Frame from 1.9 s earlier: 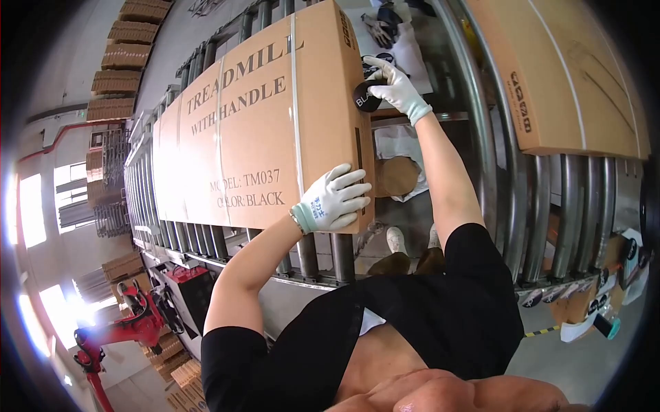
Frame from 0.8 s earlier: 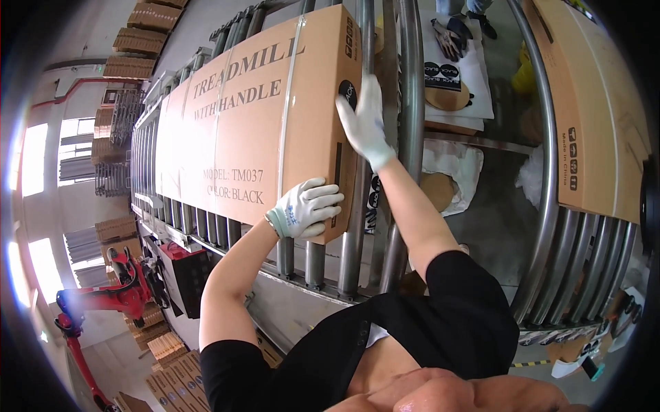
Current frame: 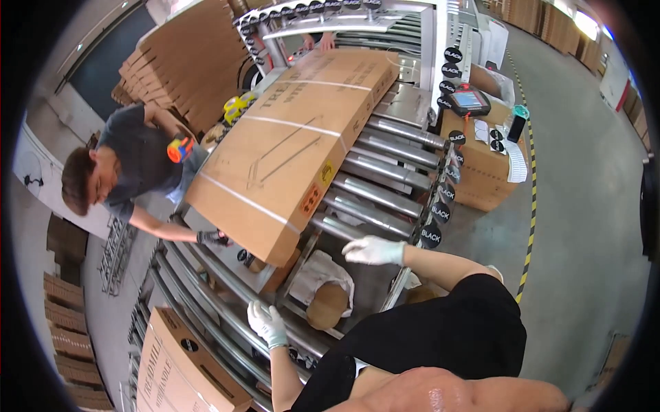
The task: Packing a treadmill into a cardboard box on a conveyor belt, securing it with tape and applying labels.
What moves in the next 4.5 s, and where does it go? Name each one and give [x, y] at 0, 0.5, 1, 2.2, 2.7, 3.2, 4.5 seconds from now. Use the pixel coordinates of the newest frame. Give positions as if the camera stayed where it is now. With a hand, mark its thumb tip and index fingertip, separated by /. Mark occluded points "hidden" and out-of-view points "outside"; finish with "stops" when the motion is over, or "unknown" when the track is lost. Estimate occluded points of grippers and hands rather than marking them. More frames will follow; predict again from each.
small white label: hidden hidden [457, 15] [301, 243] [274, 243] [273, 241] hidden
left hand: [269, 310]/[256, 304] [318, 284]/[309, 279] [317, 303]/[310, 303] [318, 314]/[311, 315] [271, 266]/[266, 259] [278, 245]/[274, 235] [291, 243]/[275, 221]
right hand: [348, 257]/[344, 252] [455, 58]/[455, 58] [453, 23]/[459, 23] [317, 247]/[309, 239] [285, 265]/[277, 245] [279, 261]/[275, 241] [324, 284]/[324, 290]

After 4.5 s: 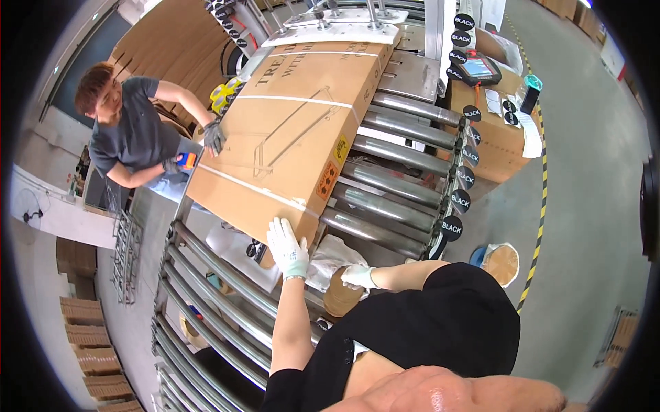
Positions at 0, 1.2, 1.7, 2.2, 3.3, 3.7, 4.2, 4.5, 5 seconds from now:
cardboard treadmill box: [294, 129] [295, 149] [295, 159] [297, 155] [227, 230] stops
blue and orange tape dispenser: [187, 161] hidden hidden [306, 248] [270, 286] [262, 302] [245, 240] [239, 227] [280, 282]
left hand: [303, 239]/[283, 219] [295, 270]/[275, 250] [295, 271]/[275, 250] [292, 265]/[273, 246] [239, 296]/[249, 280] [244, 279]/[250, 278] [199, 207]/[200, 210] [207, 199]/[198, 201] [244, 252]/[225, 255]
right hand: [340, 275]/[341, 281] [300, 239]/[297, 243] [305, 239]/[300, 243] [357, 253]/[349, 258] [300, 281]/[272, 274] [313, 306]/[281, 286] [252, 251]/[244, 231] [233, 236]/[232, 216] [305, 288]/[300, 265]

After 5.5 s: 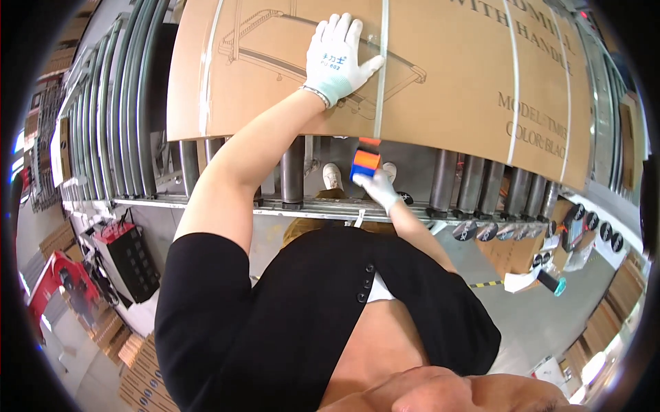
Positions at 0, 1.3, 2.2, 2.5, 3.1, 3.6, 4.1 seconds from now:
cardboard treadmill box: [382, 67] [382, 67] [361, 62] [338, 63] [320, 71] [313, 71] [324, 41]
blue and orange tape dispenser: [365, 162] outside hidden hidden hidden hidden hidden
left hand: [382, 58]/[362, 22] [361, 44]/[356, 20] [316, 51]/[305, 22] [266, 48]/[260, 26] [280, 78]/[268, 50] [280, 77]/[269, 49] [342, 133]/[367, 93]
right hand: [359, 175]/[372, 155] [381, 111]/[372, 96] [369, 138]/[354, 140] [435, 149]/[423, 146] [489, 125]/[483, 125] [488, 132]/[480, 129] [369, 117]/[369, 117]

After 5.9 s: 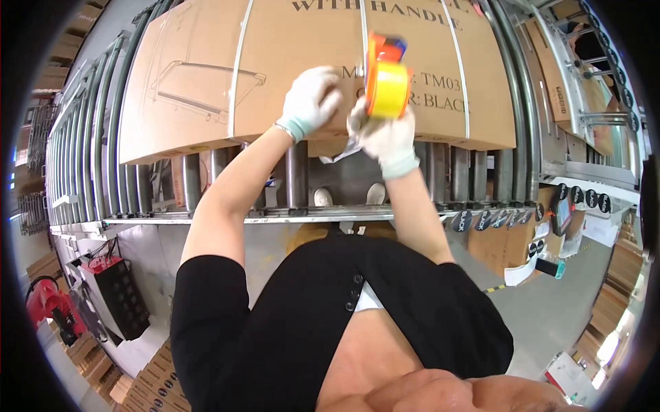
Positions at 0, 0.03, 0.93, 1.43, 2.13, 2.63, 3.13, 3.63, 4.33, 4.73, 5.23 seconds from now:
cardboard treadmill box: [309, 67] [309, 67] [309, 67] [309, 67] [309, 67] [309, 67] [309, 67] [309, 67] [309, 67] [281, 85] [287, 74]
blue and orange tape dispenser: [386, 77] [389, 67] [384, 38] [347, 17] [350, 0] [356, 70] [348, 177] hidden hidden hidden hidden
left hand: [337, 97]/[335, 80] [327, 85]/[323, 74] [366, 9]/[375, 14] outside outside [320, 18]/[310, 8] [353, 72]/[332, 45] [345, 74]/[334, 41] [344, 68]/[332, 43] [345, 67]/[329, 40] [343, 63]/[327, 37]
right hand: [396, 105]/[375, 102] [396, 92]/[373, 88] [384, 70]/[396, 45] [345, 35]/[363, 14] [349, 4]/outside [352, 77]/[361, 69] [342, 186]/[346, 170] [341, 159]/[341, 150] [378, 163]/[380, 150] [451, 224]/[466, 221] [436, 227]/[441, 232]

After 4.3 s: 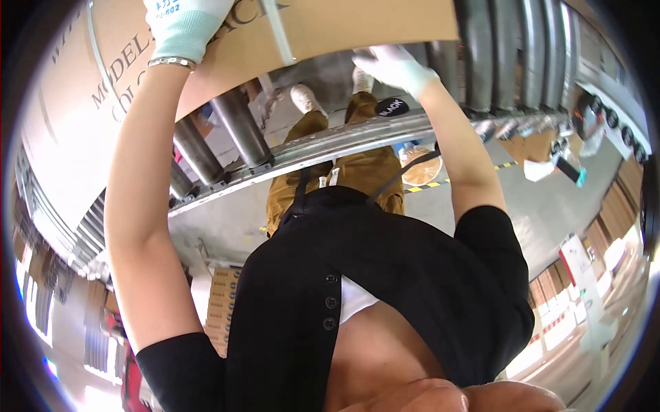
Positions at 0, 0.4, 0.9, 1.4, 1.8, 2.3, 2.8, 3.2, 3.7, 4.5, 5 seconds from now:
cardboard treadmill box: [155, 72] [144, 46] [148, 24] [110, 45] outside outside outside outside outside outside outside
round black sticker: hidden [451, 141] [450, 137] [498, 97] outside outside outside outside outside hidden outside
left hand: outside outside outside [443, 41]/[446, 14] [428, 44]/[424, 19] [372, 42]/[377, 12] [347, 37]/[349, 10] [342, 38]/[347, 9] [342, 39]/[345, 10] [341, 38]/[344, 11] [338, 42]/[341, 15]
right hand: [360, 62]/[359, 41] [476, 152]/[496, 147] [454, 141]/[459, 144] [508, 115]/[515, 111] outside unknown

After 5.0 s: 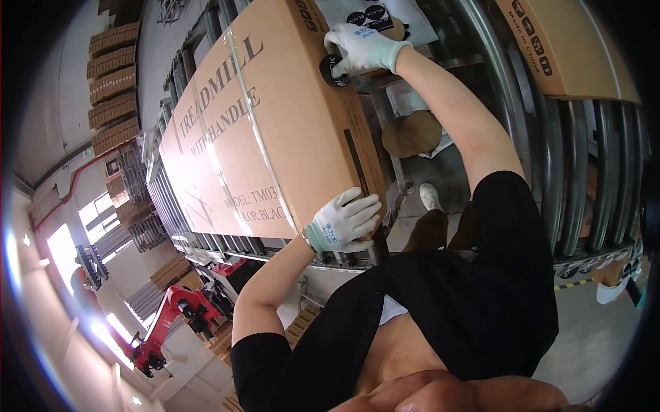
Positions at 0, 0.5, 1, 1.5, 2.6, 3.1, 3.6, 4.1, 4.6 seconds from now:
cardboard treadmill box: [258, 134] [259, 132] [253, 159] [246, 202] [259, 149] [228, 186] [224, 190] [241, 133] [251, 121]
round black sticker: [333, 71] [340, 67] [343, 58] hidden hidden hidden hidden [331, 68] [331, 68]
small white label: hidden hidden hidden hidden hidden hidden [318, 16] outside outside
left hand: [370, 238]/[373, 219] [373, 236]/[378, 215] [384, 237]/[389, 216] [386, 235]/[394, 219] [364, 197]/[317, 175] [379, 183]/[326, 159] [378, 194]/[326, 165] [371, 195]/[325, 165] [366, 195]/[322, 165]
right hand: [339, 70]/[338, 45] [352, 90]/[375, 50] [323, 86]/[346, 56] [426, 215]/[431, 189] unknown

